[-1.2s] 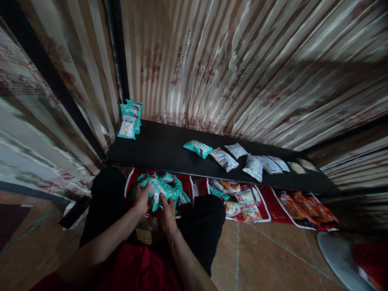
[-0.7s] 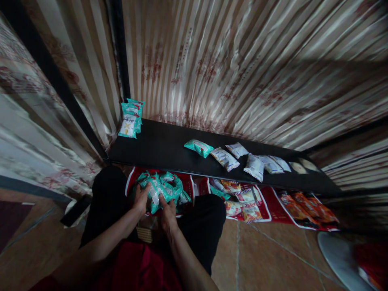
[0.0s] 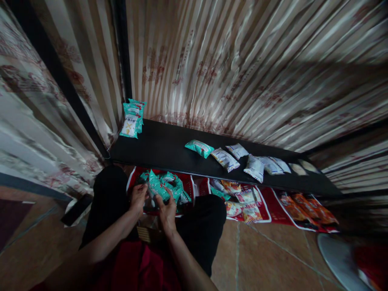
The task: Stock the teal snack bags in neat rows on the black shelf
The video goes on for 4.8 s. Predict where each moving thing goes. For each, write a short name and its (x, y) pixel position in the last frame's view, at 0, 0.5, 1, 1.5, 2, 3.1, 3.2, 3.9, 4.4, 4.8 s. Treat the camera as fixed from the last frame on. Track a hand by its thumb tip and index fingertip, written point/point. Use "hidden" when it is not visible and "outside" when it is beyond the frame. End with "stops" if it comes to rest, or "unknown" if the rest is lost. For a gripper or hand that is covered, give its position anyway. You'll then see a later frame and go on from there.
teal snack bag: (155, 188) (151, 188) (151, 193) (148, 189) (145, 190) (140, 181) (139, 179) (138, 160) (135, 151) (134, 145)
left hand: (147, 184)/(144, 186) (144, 186)/(147, 187) (147, 182)/(150, 183) (148, 181)/(147, 183) (145, 180)/(145, 181) (138, 170)/(140, 172) (137, 169)/(139, 170) (134, 169)/(134, 163) (129, 161)/(127, 154) (127, 154)/(126, 148)
right hand: (159, 195)/(164, 187) (157, 201)/(156, 190) (156, 206)/(149, 193) (151, 212)/(144, 198) (154, 197)/(155, 186) (141, 182)/(142, 181) (141, 180)/(142, 178) (139, 161)/(140, 160) (133, 157)/(136, 154) (135, 151)/(136, 148)

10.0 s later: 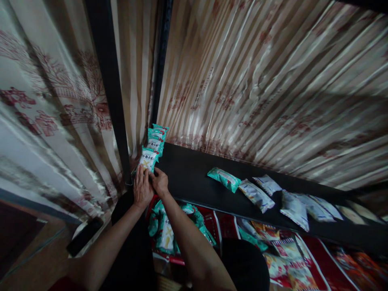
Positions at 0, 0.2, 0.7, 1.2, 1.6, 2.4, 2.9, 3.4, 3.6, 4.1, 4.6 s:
left hand: (149, 180)/(149, 168) (149, 180)/(148, 169) (150, 177)/(145, 165) (153, 170)/(140, 159) (150, 170)/(138, 160) (149, 170)/(146, 160) (150, 175)/(147, 164) (158, 196)/(165, 187) (162, 208)/(170, 198) (163, 233)/(164, 223) (164, 232)/(161, 222)
right hand: (150, 172)/(150, 167) (149, 172)/(151, 167) (158, 165)/(158, 161) (157, 160)/(159, 154) (155, 161)/(155, 157) (155, 163)/(155, 161) (159, 169)/(160, 165) (166, 184)/(161, 178) (169, 198)/(163, 191) (175, 224)/(170, 220) (173, 230)/(171, 228)

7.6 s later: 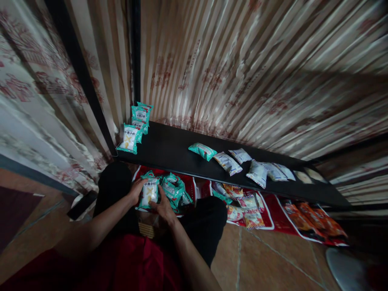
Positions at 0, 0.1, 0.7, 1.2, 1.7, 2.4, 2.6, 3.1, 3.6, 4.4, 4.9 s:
teal snack bag: (149, 194) (149, 194) (152, 195) (156, 174) (163, 148) (165, 131) (165, 127) (164, 123) (163, 119) (161, 118) (159, 118)
left hand: (149, 179)/(147, 181) (149, 180)/(147, 180) (152, 181)/(150, 180) (154, 164)/(153, 166) (159, 144)/(157, 144) (163, 131)/(160, 128) (162, 127)/(160, 124) (162, 127)/(159, 122) (160, 130)/(159, 124) stops
right hand: (151, 203)/(157, 185) (150, 203)/(157, 186) (156, 196)/(158, 188) (159, 177)/(160, 171) (166, 152)/(166, 149) (167, 134)/(168, 133) (167, 131)/(167, 129) (165, 129)/(165, 127) (164, 124)/(165, 124) (162, 123)/(165, 120) (161, 123)/(165, 119)

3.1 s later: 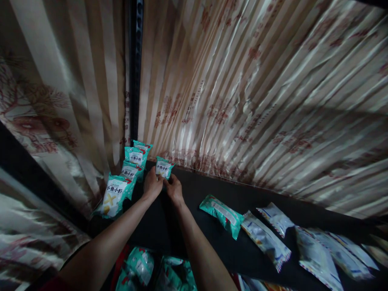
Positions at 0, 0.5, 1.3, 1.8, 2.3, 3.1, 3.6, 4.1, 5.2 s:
teal snack bag: (162, 171) (161, 165) (159, 161) (157, 161) (156, 161) (156, 161) (155, 164) stops
left hand: (159, 175)/(156, 167) (157, 178)/(156, 169) (157, 178)/(156, 168) (156, 177)/(155, 167) (155, 177)/(155, 167) (155, 178)/(155, 167) (160, 192)/(167, 182) (165, 237)/(176, 222) (136, 275)/(137, 272)
right hand: (164, 178)/(164, 174) (163, 170)/(164, 168) (161, 166)/(164, 161) (159, 166)/(164, 160) (158, 168)/(163, 161) (158, 168)/(162, 161) (168, 182)/(166, 176) (175, 224)/(168, 212) (148, 280)/(145, 262)

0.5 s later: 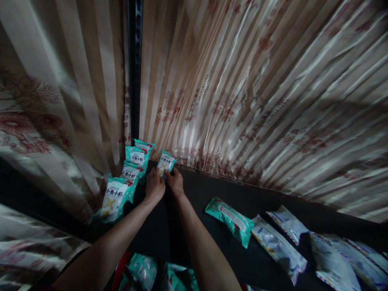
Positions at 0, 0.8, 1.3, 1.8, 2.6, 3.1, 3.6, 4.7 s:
teal snack bag: (143, 269) (143, 269) (143, 269) (143, 269) (143, 269) (143, 269) hidden (136, 264)
left hand: (160, 179)/(159, 169) (160, 179)/(159, 168) (159, 178)/(158, 167) (158, 178)/(157, 167) (158, 179)/(157, 167) (163, 195)/(170, 184) (169, 245)/(180, 228) (138, 282)/(139, 279)
right hand: (166, 171)/(166, 168) (163, 166)/(167, 161) (162, 166)/(167, 160) (161, 168)/(165, 160) (161, 168)/(165, 160) (171, 183)/(169, 177) (180, 230)/(172, 217) (151, 287)/(148, 267)

